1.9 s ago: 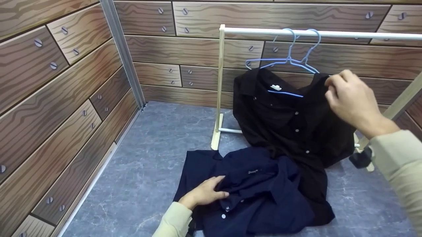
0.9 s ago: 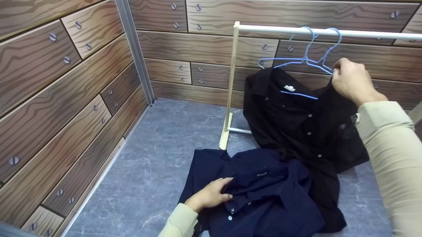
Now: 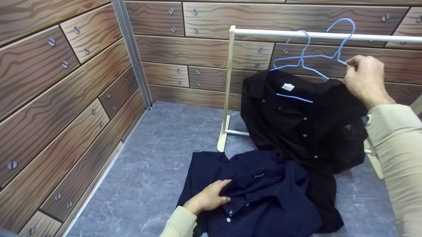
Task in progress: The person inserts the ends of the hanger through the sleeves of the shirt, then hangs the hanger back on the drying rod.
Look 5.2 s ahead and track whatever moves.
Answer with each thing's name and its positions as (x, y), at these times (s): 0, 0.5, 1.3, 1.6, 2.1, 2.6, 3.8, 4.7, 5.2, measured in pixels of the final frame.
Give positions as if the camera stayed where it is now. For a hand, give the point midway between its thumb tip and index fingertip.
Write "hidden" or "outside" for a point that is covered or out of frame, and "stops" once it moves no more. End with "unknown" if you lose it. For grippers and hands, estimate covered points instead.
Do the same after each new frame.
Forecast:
blue wire hanger: (337, 58) (368, 52) (411, 49) (421, 55) (416, 71) (386, 93) (313, 138) (278, 154) (262, 157)
navy blue button-up shirt: (253, 195) (253, 195) (253, 195) (253, 195) (253, 195) (255, 195) (257, 191) (254, 200) (256, 203)
left hand: (237, 190) (237, 191) (237, 191) (237, 189) (235, 171) (240, 155) (251, 137) (267, 155) (271, 158)
right hand: (349, 69) (380, 66) (420, 66) outside outside (396, 105) (327, 147) (293, 160) (275, 163)

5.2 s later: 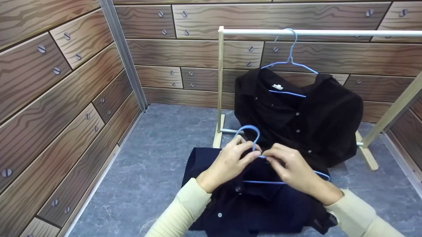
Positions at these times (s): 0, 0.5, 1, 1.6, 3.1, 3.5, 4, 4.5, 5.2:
blue wire hanger: (255, 154) (237, 144) (228, 136) (225, 132) (227, 139) (241, 143) (256, 152) (267, 140) (290, 130)
navy blue button-up shirt: (249, 199) (245, 194) (243, 192) (243, 191) (249, 181) (250, 185) (254, 194) (258, 188) (260, 177)
left hand: (264, 154) (247, 142) (239, 134) (235, 129) (238, 135) (250, 142) (266, 144) (248, 143) (228, 135)
right hand: (268, 159) (288, 150) (296, 150) (274, 174) (303, 147) (292, 144) (269, 158) (283, 147) (301, 143)

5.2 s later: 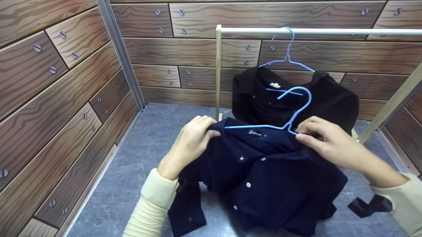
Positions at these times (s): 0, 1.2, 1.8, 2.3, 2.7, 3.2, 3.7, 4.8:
blue wire hanger: (288, 128) (268, 112) (275, 107) (277, 99) (277, 89) (282, 69) (287, 48) (282, 61)
navy blue button-up shirt: (258, 174) (263, 171) (266, 167) (268, 161) (270, 153) (277, 138) (280, 123) (278, 133)
left hand: (226, 134) (230, 128) (232, 124) (236, 102) (247, 62) (247, 51) (239, 48) (242, 54)
right hand: (299, 141) (312, 133) (317, 126) (319, 118) (319, 107) (325, 88) (327, 67) (321, 82)

